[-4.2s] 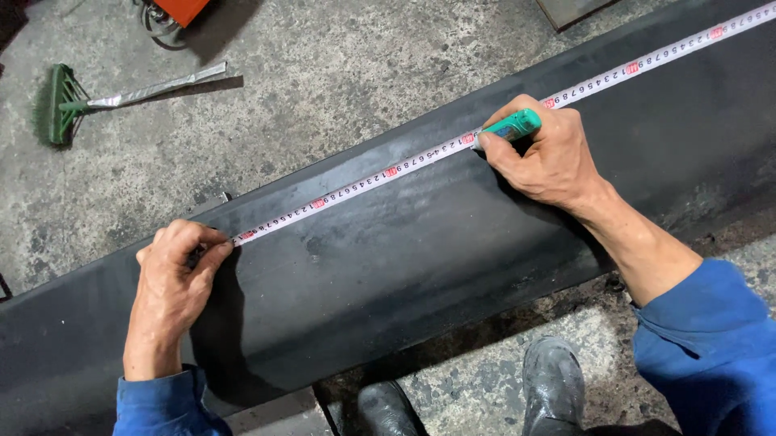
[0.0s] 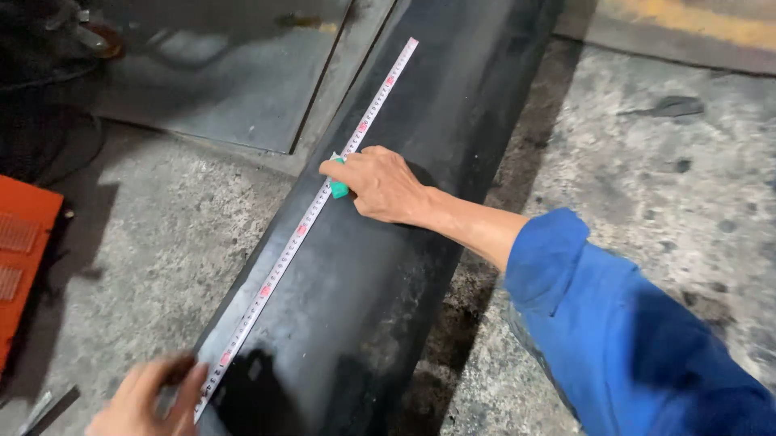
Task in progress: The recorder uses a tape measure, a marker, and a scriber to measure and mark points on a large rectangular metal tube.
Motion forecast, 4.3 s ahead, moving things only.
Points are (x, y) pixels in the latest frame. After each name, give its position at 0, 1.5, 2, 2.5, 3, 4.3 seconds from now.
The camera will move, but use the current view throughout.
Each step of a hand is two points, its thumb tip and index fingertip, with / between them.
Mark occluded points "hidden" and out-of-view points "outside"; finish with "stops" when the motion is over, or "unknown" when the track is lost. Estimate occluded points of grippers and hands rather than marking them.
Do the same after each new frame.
white measuring tape strip: (303, 226) (334, 186) (336, 185) (333, 185) (332, 182) outside
green marker pen: (338, 178) hidden (428, 27) (433, 16) (437, 13) (532, 12)
left hand: (202, 371)/(186, 359) (327, 203)/(314, 205) (326, 204)/(312, 206) (324, 204)/(310, 207) (325, 204)/(311, 207) outside

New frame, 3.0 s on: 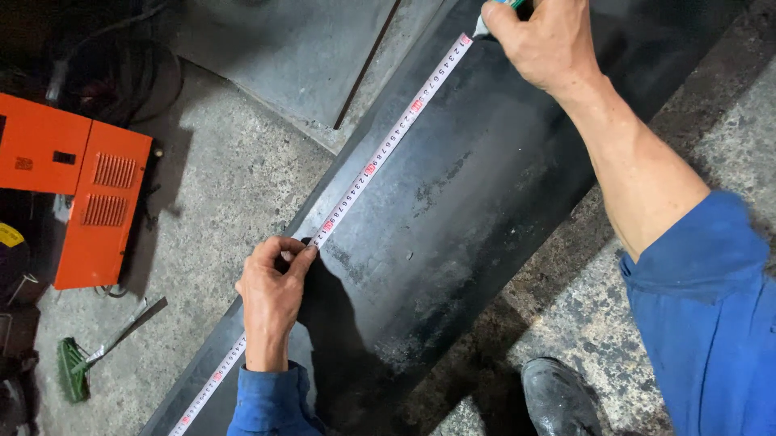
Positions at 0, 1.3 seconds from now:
white measuring tape strip: (330, 224) (188, 106)
green marker pen: (500, 7) (596, 117)
left hand: (314, 252)/(301, 252) (151, 240)/(138, 220)
right hand: (497, 12)/(503, 18) (554, 123)/(546, 92)

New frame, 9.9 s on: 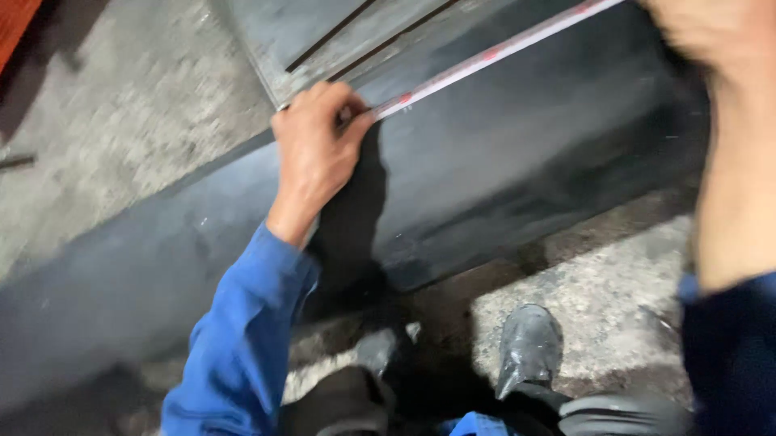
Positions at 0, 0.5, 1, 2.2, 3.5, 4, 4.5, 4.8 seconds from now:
white measuring tape strip: (491, 56) (539, 39) (559, 33) (561, 28) stops
left hand: (371, 118)/(359, 114) (364, 134)/(353, 131) stops

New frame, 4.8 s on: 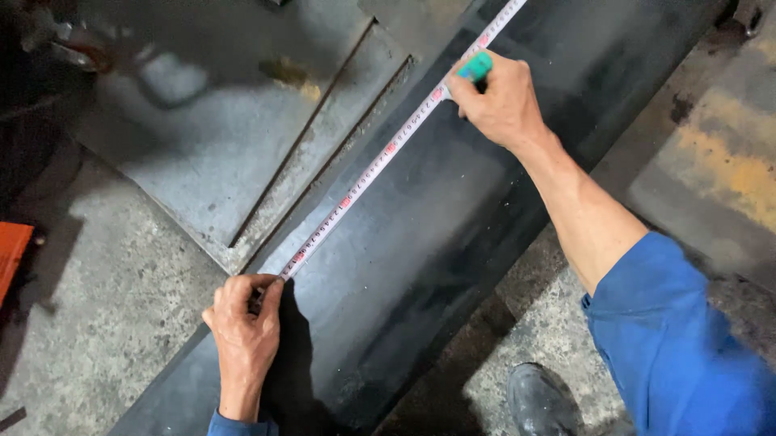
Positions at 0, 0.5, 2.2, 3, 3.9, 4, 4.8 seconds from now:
white measuring tape strip: (390, 148) (408, 128) (449, 61) outside outside outside (477, 41)
green marker pen: (473, 69) (538, 33) (516, 7) outside (508, 14) (510, 11) (524, 14)
right hand: (451, 76)/(456, 80) (522, 29)/(515, 23) (520, 35)/outside (532, 22)/outside (512, 36)/(505, 10) (514, 35)/(507, 4) (527, 33)/(518, 1)

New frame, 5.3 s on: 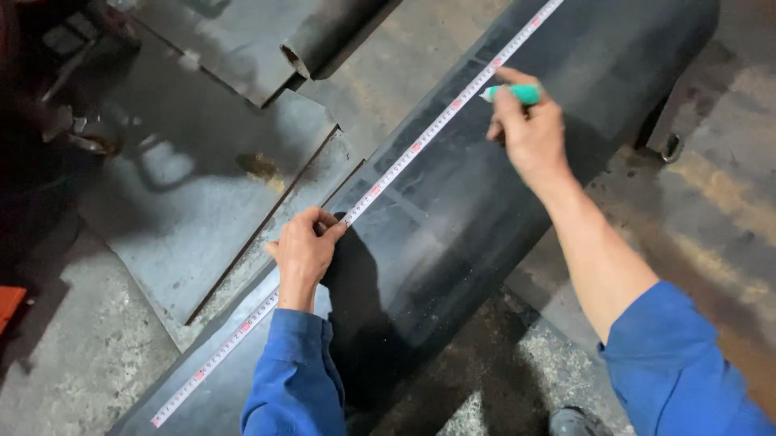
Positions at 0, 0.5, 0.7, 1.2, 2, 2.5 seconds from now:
green marker pen: (514, 94) (499, 79) (495, 81) (493, 84) (491, 85) (487, 87)
right hand: (494, 96)/(491, 77) (484, 87)/(489, 89) (481, 90)/(483, 90) (478, 91)/(482, 93) (478, 92)/(482, 92) (473, 95)/(478, 96)

